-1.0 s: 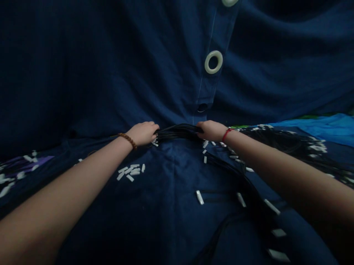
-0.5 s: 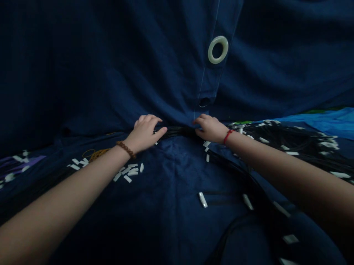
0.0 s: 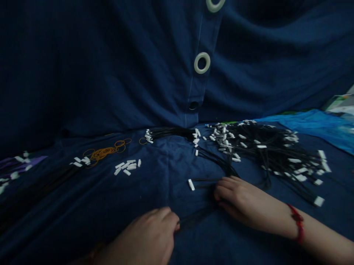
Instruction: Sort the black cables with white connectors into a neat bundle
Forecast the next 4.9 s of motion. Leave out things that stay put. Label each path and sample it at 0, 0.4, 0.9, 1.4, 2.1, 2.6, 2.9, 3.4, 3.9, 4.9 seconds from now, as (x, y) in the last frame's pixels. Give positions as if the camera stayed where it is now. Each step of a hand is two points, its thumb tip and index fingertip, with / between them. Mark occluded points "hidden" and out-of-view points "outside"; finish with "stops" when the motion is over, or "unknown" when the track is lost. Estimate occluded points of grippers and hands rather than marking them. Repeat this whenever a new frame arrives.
bundle of black cables with white connectors: (199, 214) (203, 198) (199, 193) (200, 193) (199, 193) (199, 192) (202, 191) (201, 192) (197, 192) (200, 192)
right hand: (225, 202)/(218, 204) (245, 198)/(234, 189) (243, 187)/(241, 182) (250, 159)/(248, 156) (235, 200)/(226, 191) (228, 186)/(221, 180) (239, 161)/(238, 159) (235, 198)/(227, 192) (226, 201)/(220, 189) (252, 151)/(247, 150)

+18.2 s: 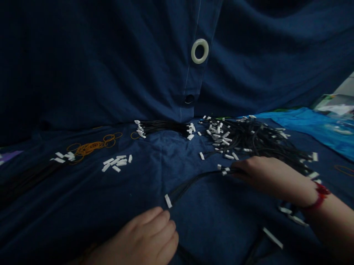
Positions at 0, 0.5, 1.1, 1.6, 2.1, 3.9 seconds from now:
bundle of black cables with white connectors: (191, 258) (193, 204) (181, 194) (182, 190) (184, 180) (180, 180)
handful of black cables with white connectors: (241, 170) (235, 188) (225, 219) (223, 204) (245, 183) (247, 136)
left hand: (168, 247)/(180, 248) (158, 206)/(163, 194) (141, 170)/(145, 165) (149, 202)/(151, 195) (148, 195)/(148, 190) (129, 172)/(134, 180)

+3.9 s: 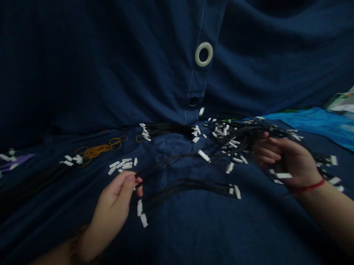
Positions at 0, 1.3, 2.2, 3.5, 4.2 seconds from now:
bundle of black cables with white connectors: (185, 185) (185, 185) (193, 192) (173, 127) (170, 127)
left hand: (135, 175)/(140, 183) (151, 190)/(153, 182) unknown

